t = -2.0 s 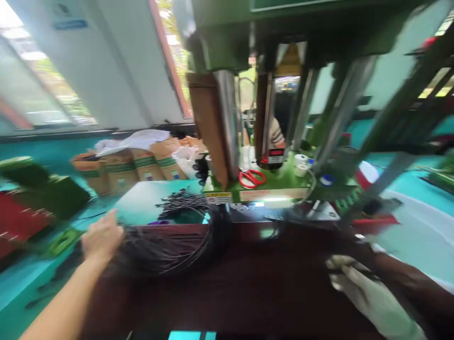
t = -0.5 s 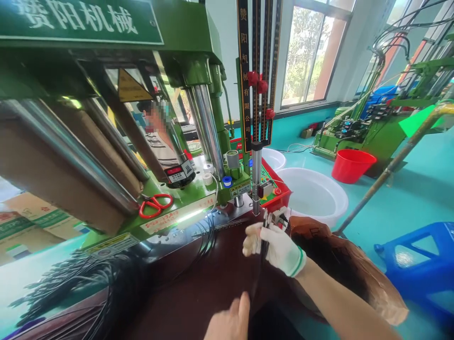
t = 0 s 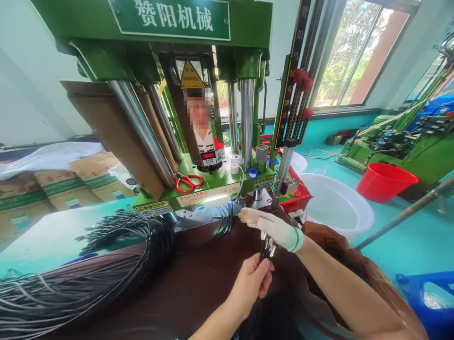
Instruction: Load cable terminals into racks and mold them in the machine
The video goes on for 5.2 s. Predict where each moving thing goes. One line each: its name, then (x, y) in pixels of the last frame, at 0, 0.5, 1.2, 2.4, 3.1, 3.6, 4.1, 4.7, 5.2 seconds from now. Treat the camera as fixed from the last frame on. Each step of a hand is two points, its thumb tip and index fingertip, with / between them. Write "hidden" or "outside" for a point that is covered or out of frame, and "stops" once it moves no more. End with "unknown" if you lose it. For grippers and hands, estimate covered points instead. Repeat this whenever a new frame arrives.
small bunch of black cables with metal terminals: (263, 269) (255, 275) (236, 271) (248, 281) (245, 283) stops
slotted metal terminal rack: hidden hidden (249, 226) (261, 229) (260, 228) (258, 235) (259, 232) (251, 233) (256, 234)
left hand: (270, 255)/(272, 267) (267, 244)/(271, 253) (246, 242)/(246, 251) (269, 251)/(263, 259) (257, 241)/(253, 248) (263, 247)/(257, 255) (247, 234)/(249, 243) (253, 237)/(252, 250) (241, 230)/(238, 240)
right hand: (254, 223)/(240, 213) (238, 244)/(228, 234) (263, 239)/(259, 234) (272, 239)/(263, 240) (271, 240)/(264, 232) (268, 241)/(260, 233) (268, 240)/(262, 232) (264, 245)/(258, 234) (267, 242)/(260, 233)

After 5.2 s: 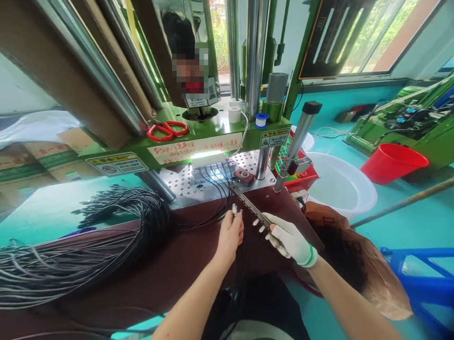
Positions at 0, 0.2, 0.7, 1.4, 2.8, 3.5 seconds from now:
small bunch of black cables with metal terminals: (240, 264) (242, 263) (242, 260) (239, 257) stops
left hand: (242, 211)/(238, 220) (249, 216)/(243, 223) (248, 216)/(244, 223) (225, 206)/(229, 219) (230, 208)/(234, 218) (231, 206)/(236, 217)

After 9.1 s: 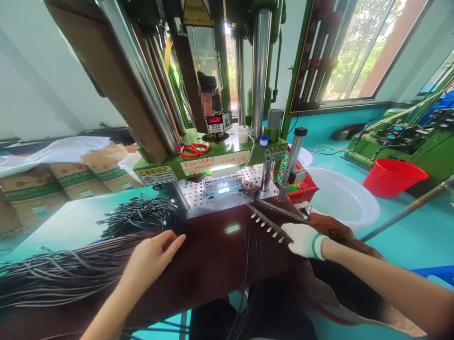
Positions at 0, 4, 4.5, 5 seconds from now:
small bunch of black cables with metal terminals: (255, 259) (233, 218) (232, 216) (232, 213)
left hand: (185, 238)/(173, 253) (225, 182)/(226, 186) (221, 179)/(222, 180) (228, 183)/(224, 180)

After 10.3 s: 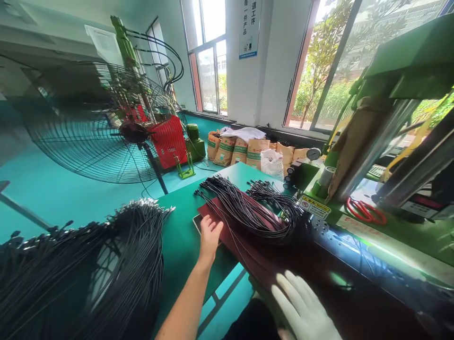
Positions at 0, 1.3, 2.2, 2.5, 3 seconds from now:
left hand: (221, 222)/(211, 214) (248, 192)/(239, 189) outside outside outside

